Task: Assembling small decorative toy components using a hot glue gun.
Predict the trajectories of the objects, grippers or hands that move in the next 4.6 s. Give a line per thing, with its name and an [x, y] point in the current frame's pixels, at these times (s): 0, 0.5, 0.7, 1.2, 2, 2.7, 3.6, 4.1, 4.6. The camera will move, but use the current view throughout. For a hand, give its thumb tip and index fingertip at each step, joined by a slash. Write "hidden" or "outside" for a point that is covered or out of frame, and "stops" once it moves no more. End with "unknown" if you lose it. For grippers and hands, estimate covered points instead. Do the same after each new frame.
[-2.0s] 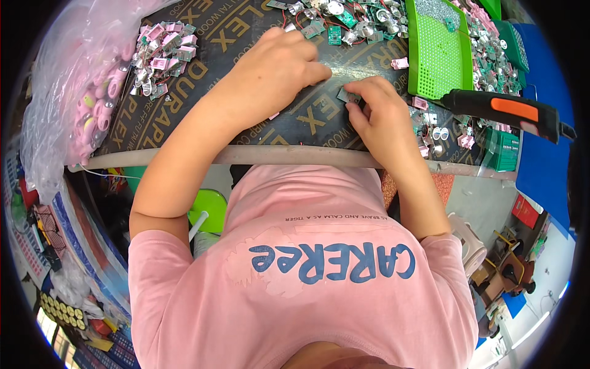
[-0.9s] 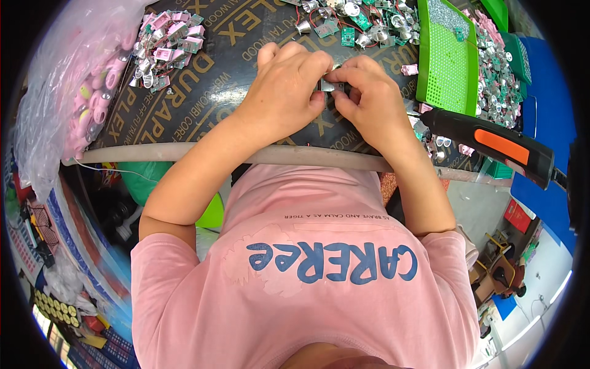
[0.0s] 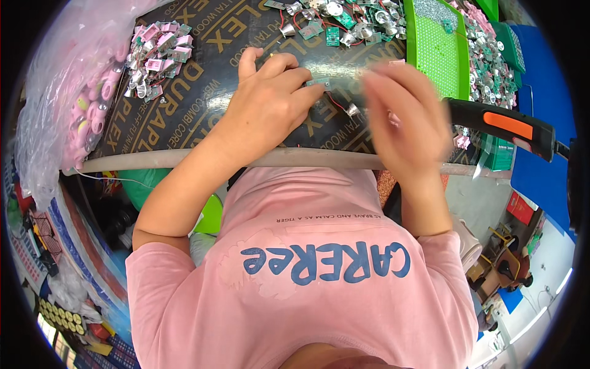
black and orange electric screwdriver: [498, 123] [503, 134] [520, 114] [505, 100] [476, 94] [472, 101] [505, 105] [501, 117] [469, 95]
green circuit board with wired reflector: [319, 84] [360, 101] [366, 102] [366, 103] [369, 105] [373, 105] [360, 101] [353, 99] [352, 99]
left hand: [304, 104]/[315, 92] [342, 113]/[353, 108] [349, 115]/[362, 110] [349, 114]/[359, 112] [355, 117]/[362, 113] [360, 117]/[364, 112] [343, 112]/[354, 103] [344, 116]/[356, 106] [342, 117]/[352, 107]
right hand: [379, 105]/[375, 96] [503, 136]/[494, 105] [501, 82]/[509, 88] [484, 71]/[492, 78] [421, 72]/[445, 70] [403, 90]/[422, 87] [481, 73]/[487, 81] [507, 101]/[502, 96] [416, 64]/[438, 70]

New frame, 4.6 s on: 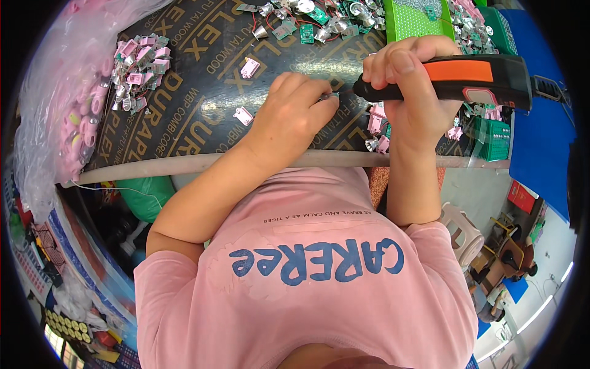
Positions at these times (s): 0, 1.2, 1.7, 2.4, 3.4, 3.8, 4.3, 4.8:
black and orange electric screwdriver: [447, 80] [426, 87] [452, 73] [488, 114] stops
green circuit board with wired reflector: [330, 96] [334, 95] [200, 45] [161, 66] stops
green circuit board with wired reflector: [246, 8] [246, 8] [246, 8] [246, 8] [314, 116] [302, 98] [330, 73] [313, 90]
small pink plastic housing: [250, 67] [250, 67] [250, 67] [268, 91] hidden hidden [293, 93] [298, 94]
left hand: [322, 115]/[331, 104] [327, 115]/[333, 107] [198, 52]/[190, 44] [264, 95]/[268, 82] [300, 117]/[310, 103] [292, 110]/[294, 91] [290, 106]/[297, 79] [296, 101]/[305, 80]
right hand: [384, 53]/[411, 57] [346, 71]/[371, 70] [385, 55]/[416, 39] [252, 28]/[252, 21] [320, 113]/[324, 87] [311, 108]/[310, 87] [331, 84]/[334, 69] [322, 99]/[320, 84]

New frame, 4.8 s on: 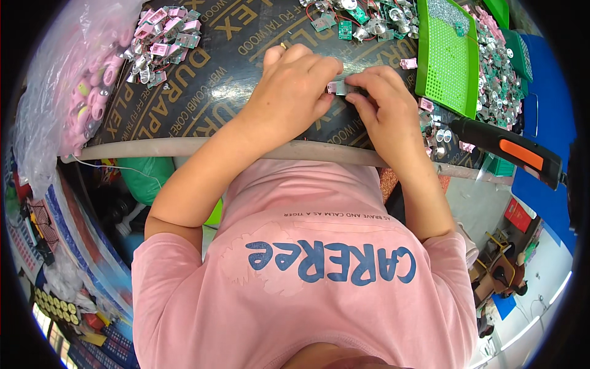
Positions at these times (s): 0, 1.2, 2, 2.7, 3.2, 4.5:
black and orange electric screwdriver: [509, 148] [509, 148] [509, 89] [512, 112] [483, 79] [519, 102]
green circuit board with wired reflector: [344, 86] [350, 88] [372, 93] [378, 96] hidden [366, 88]
left hand: [325, 95]/[339, 75] [335, 101]/[344, 96] [359, 103]/[367, 102] [357, 105]/[367, 98] unknown
right hand: [353, 96]/[353, 82] [508, 112]/[535, 106] [490, 60]/[491, 66] [516, 91]/[504, 87] [450, 57]/[453, 61] [500, 72]/[501, 77]

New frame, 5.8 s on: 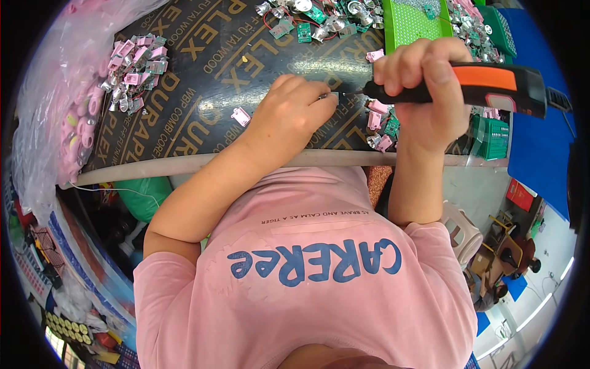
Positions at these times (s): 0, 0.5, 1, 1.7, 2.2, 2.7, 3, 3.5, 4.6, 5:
black and orange electric screwdriver: [461, 85] [440, 72] [456, 91] [453, 87] [443, 83] [437, 95] [429, 77] [477, 93] stops
green circuit board with wired reflector: [329, 96] [329, 96] [323, 106] [330, 102] [332, 100] [333, 98] [333, 93] hidden [155, 69] [155, 69]
green circuit board with wired reflector: [282, 28] [282, 28] [282, 28] [282, 28] [282, 28] [282, 28] [282, 28] [282, 28] [305, 64] [313, 60]
left hand: [321, 112]/[331, 100] [320, 113]/[329, 102] [331, 109]/[333, 97] [330, 117]/[328, 92] [328, 116]/[329, 99] [328, 120]/[330, 113] [325, 116]/[330, 108] [196, 89]/[200, 71] [282, 62]/[290, 48] [293, 62]/[295, 53]
right hand: [428, 61]/[433, 61] [407, 52]/[404, 59] [448, 74]/[428, 69] [391, 64]/[415, 61] [368, 66]/[397, 57] [349, 83]/[382, 69] [345, 79]/[373, 67] [379, 98]/[400, 73] [324, 65]/[329, 55] [301, 68]/[310, 53]

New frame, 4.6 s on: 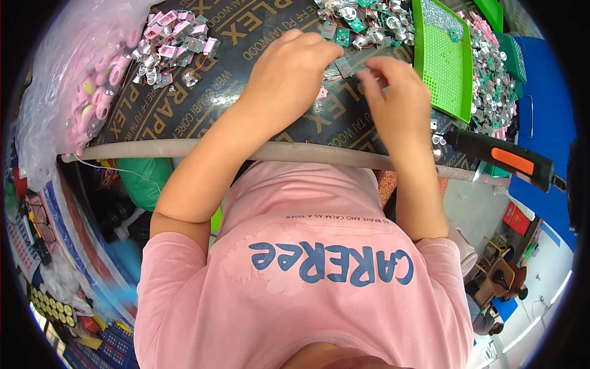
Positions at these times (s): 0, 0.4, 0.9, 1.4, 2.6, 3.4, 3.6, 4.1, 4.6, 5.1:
black and orange electric screwdriver: [502, 155] [502, 155] [502, 155] [502, 155] [502, 155] [516, 110] [505, 97] [502, 97] [486, 106] [459, 85]
green circuit board with wired reflector: [343, 67] [352, 65] [317, 94] [315, 94] hidden [334, 98] [349, 101] [354, 104] stops
left hand: [323, 62]/[333, 50] [334, 64]/[336, 56] [307, 103]/[315, 72] [311, 103]/[320, 74] [315, 98]/[324, 89] [317, 103]/[321, 100] [329, 110]/[336, 105] [336, 114]/[344, 108] [346, 117]/[351, 109] [345, 120]/[351, 112]
right hand: [362, 71]/[368, 63] [341, 71]/[351, 57] [333, 98]/[326, 81] [328, 100]/[321, 85] [330, 93]/[326, 84] [505, 93]/[502, 87] [486, 71]/[493, 78] [483, 71]/[485, 78] [476, 95]/[465, 85] [395, 68]/[423, 60]

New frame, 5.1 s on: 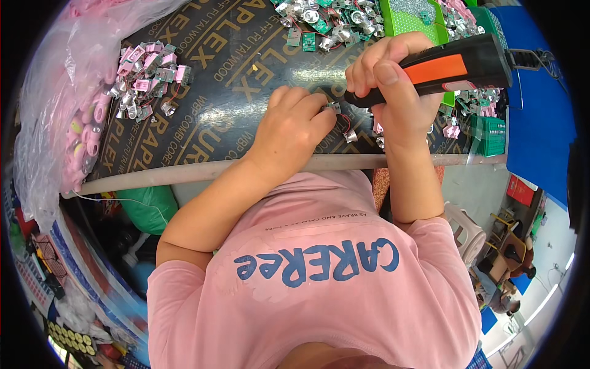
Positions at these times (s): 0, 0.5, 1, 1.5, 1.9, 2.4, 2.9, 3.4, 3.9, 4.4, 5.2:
black and orange electric screwdriver: [431, 71] [429, 89] [491, 75] [487, 78] [462, 87] [441, 75] [459, 105] [460, 100] [437, 81] [433, 81] [461, 78]
green circuit board with wired reflector: [332, 108] [334, 109] [331, 82] [333, 101] [337, 100] [337, 101] [330, 108] [333, 105] [335, 100] [335, 100] [331, 98]
left hand: [323, 125]/[328, 115] [326, 125]/[329, 117] [323, 101]/[338, 89] [322, 116]/[332, 105] [325, 118]/[331, 108] [328, 119]/[333, 110] [335, 112]/[332, 102] [334, 114]/[336, 101] [328, 121]/[332, 110] [331, 121]/[330, 117] [327, 108]/[323, 96]
right hand: [359, 66]/[388, 52] [350, 86]/[376, 75] [463, 50]/[470, 57] [465, 52]/[471, 56] [429, 64]/[442, 59] [384, 59]/[397, 56] [410, 84]/[440, 71] [415, 83]/[440, 68] [376, 70]/[394, 62] [349, 83]/[377, 66] [439, 63]/[435, 59]

